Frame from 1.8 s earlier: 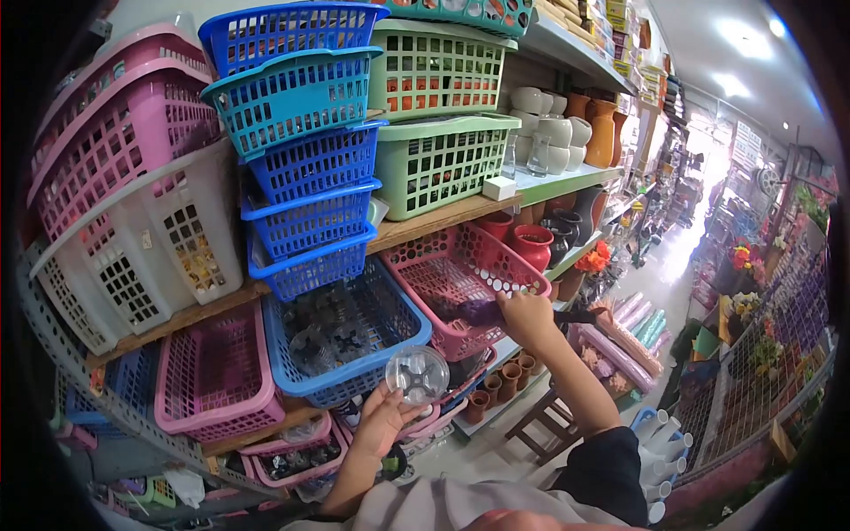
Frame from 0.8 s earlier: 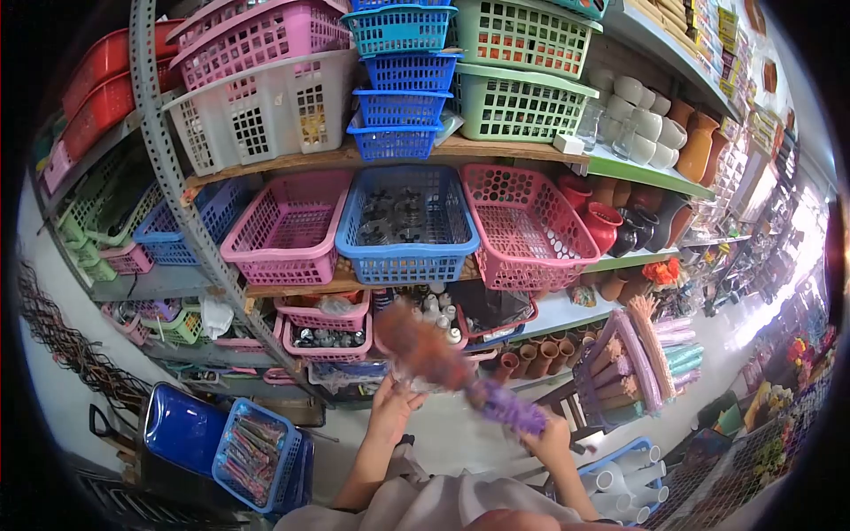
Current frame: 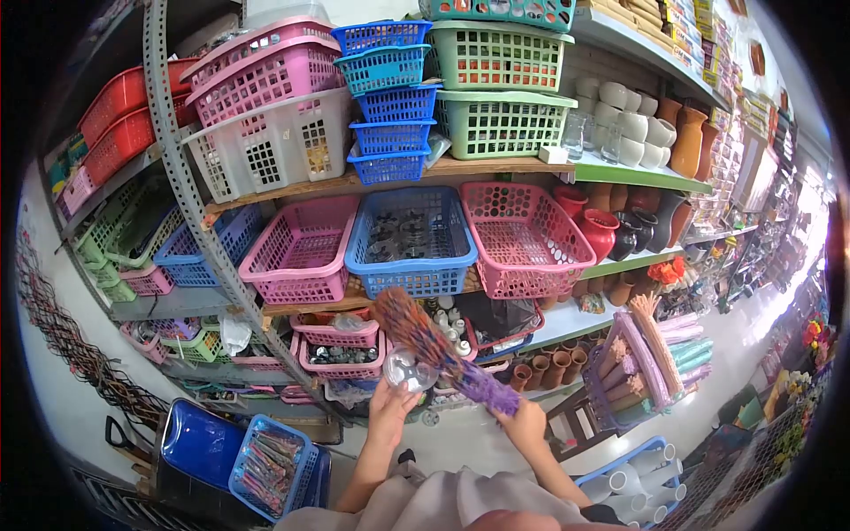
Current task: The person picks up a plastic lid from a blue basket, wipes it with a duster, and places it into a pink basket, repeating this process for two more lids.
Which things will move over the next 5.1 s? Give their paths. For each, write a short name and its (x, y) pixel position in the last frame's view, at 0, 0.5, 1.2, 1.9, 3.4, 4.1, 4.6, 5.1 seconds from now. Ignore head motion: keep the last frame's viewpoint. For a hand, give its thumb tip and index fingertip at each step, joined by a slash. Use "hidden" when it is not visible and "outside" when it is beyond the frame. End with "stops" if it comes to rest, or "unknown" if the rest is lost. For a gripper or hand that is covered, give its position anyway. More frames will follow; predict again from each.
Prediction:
purple and brown feather duster: (458, 370) (507, 334) (506, 352) (478, 410) (483, 385) (467, 391) (537, 296) (518, 259)
clear round plastic lid: (412, 368) (466, 396) (440, 385) (434, 367) (422, 386) (406, 373) (409, 336) (414, 277)
left hand: (403, 385)/(402, 367) (452, 423)/(458, 391) (431, 402)/(431, 385) (418, 396)/(415, 373) (413, 407)/(410, 390) (387, 385)/(397, 376) (396, 349)/(402, 339) (401, 287)/(404, 278)
right hand: (488, 409)/(506, 401) (490, 384)/(491, 373) (520, 410)/(526, 397) (526, 431)/(533, 424) (518, 429)/(524, 425) (499, 433)/(503, 421) (535, 346)/(560, 334) (526, 262)/(525, 256)

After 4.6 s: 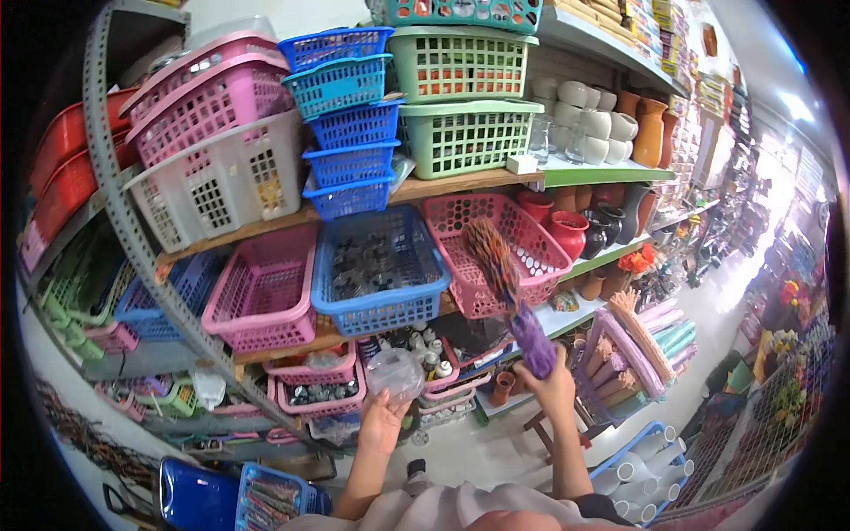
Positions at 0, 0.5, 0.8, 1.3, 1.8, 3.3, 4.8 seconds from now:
purple and brown feather duster: (519, 312) (493, 275) (483, 268) (497, 273) stops
clear round plastic lid: (394, 376) (388, 310) (389, 301) (352, 278) (374, 264) hidden hidden
left hand: (383, 392)/(387, 380) (377, 325)/(379, 314) (376, 311)/(381, 302) (345, 290)/(343, 271) (370, 287)/(369, 261) (558, 443)/(588, 412) unknown
right hand: (528, 366)/(551, 349) (505, 280)/(502, 274) (477, 280)/(483, 265) (365, 303)/(364, 253) (384, 283)/(378, 256) (574, 472)/(613, 444) unknown

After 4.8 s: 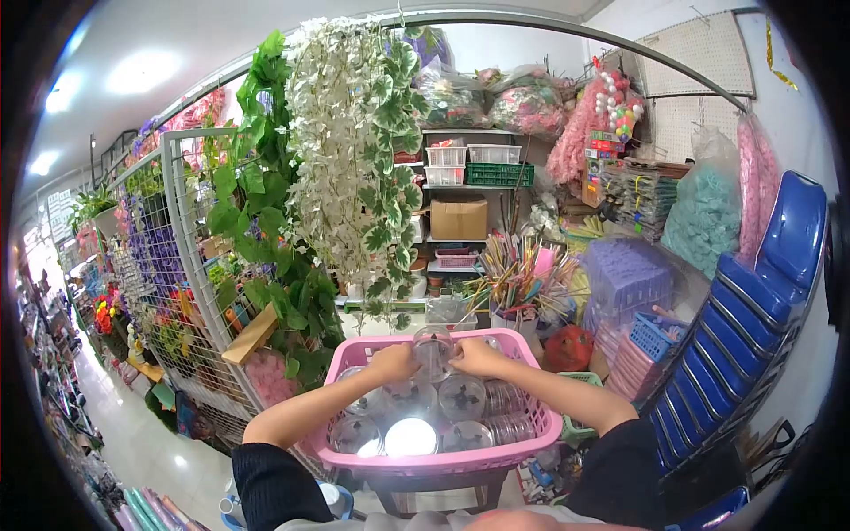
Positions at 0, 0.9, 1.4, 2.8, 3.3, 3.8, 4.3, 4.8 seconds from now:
clear round plastic lid: (433, 353) (423, 471) outside hidden hidden hidden hidden hidden
left hand: (422, 367)/(404, 355) (408, 486)/(386, 468) outside unknown
right hand: (450, 365)/(457, 357) (467, 472)/(459, 453) outside unknown

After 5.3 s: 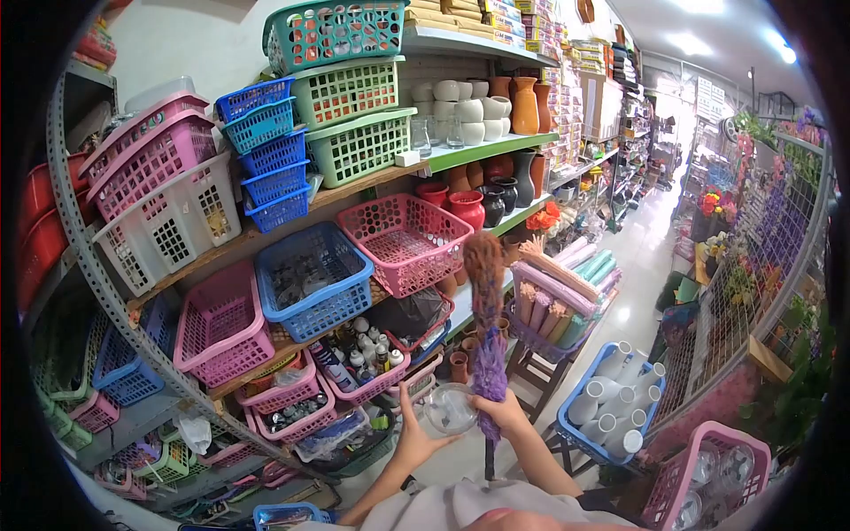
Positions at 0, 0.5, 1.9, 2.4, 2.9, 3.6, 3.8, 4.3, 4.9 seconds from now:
purple and brown feather duster: (489, 352) (472, 395) (469, 397) (490, 373) (477, 384) (444, 395) (426, 370) (421, 239) (401, 253)
clear round plastic lid: (449, 409) (422, 397) (417, 400) (427, 385) (411, 379) (406, 352) (388, 335) (345, 300) (319, 287)
left hand: (454, 431)/(415, 386) (426, 410)/(417, 384) (431, 404)/(421, 383) (432, 409)/(423, 376) (390, 379)/(406, 363) (384, 372)/(403, 364) (369, 356)/(386, 346) (327, 312)/(340, 303) (304, 295)/(314, 286)
right hand: (468, 398)/(470, 391) (509, 415)/(518, 403) (514, 420)/(515, 411) (525, 412)/(530, 407) (506, 419)/(512, 412) (486, 403)/(488, 391) (465, 377)/(466, 364) (430, 261)/(448, 242) (387, 250)/(399, 239)

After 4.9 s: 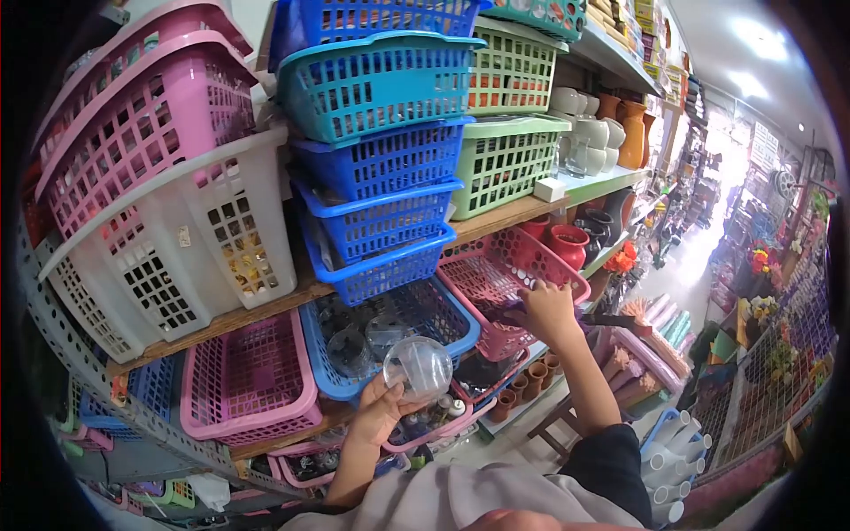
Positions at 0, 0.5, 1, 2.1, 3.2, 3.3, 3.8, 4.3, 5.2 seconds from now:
purple and brown feather duster: (515, 313) (546, 314) stops
clear round plastic lid: (417, 369) (374, 362) (330, 292) hidden hidden hidden hidden hidden hidden
left hand: (397, 384)/(403, 360) (377, 399)/(361, 345) (334, 313)/(325, 283) (357, 335)/(341, 304) unknown
right hand: (510, 316)/(525, 301) (392, 360)/(380, 344) (340, 312)/(337, 286) (376, 332)/(363, 305) unknown

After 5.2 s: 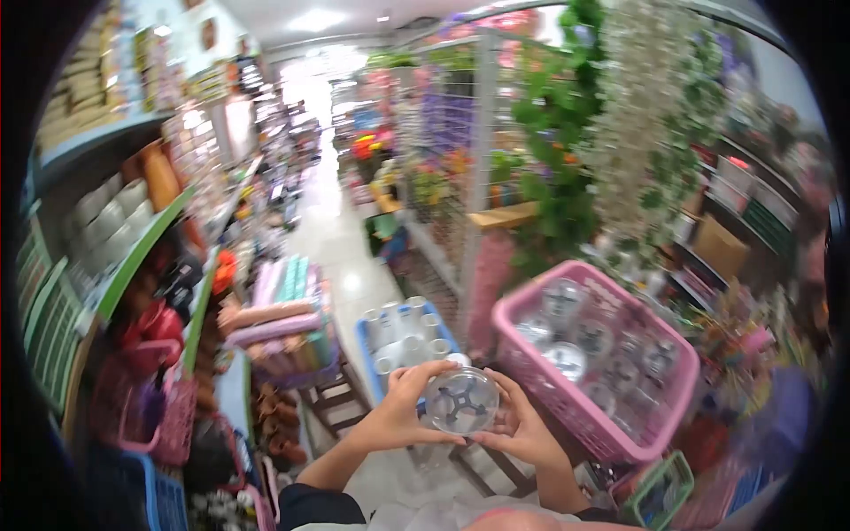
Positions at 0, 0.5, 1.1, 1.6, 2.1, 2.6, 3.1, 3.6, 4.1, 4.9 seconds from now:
purple and brown feather duster: (150, 402) (150, 402) (150, 402) (143, 410) (203, 438) (278, 478) (294, 464) (261, 432) (255, 440) (299, 477)
clear round plastic lid: (461, 401) (213, 446) (160, 500) (168, 513) (179, 495) (218, 482) (269, 520) (266, 518) outside (249, 493)
left hand: (461, 446)/(457, 368) (263, 476)/(218, 436) (171, 514)/(164, 499) (180, 524)/(175, 512) (192, 508)/(187, 494) (233, 501)/(220, 488) (281, 530)/(267, 521) (287, 525)/(257, 518) outside/(241, 527) (259, 510)/(244, 500)
right hand: (476, 437)/(488, 373) (247, 446)/(233, 415) (141, 449)/(124, 427) (158, 410)/(145, 390) (251, 450)/(241, 429) (306, 456)/(308, 444) (340, 464)/(340, 452) (306, 478)/(309, 474) (277, 500)/(265, 492) (338, 467)/(336, 455)

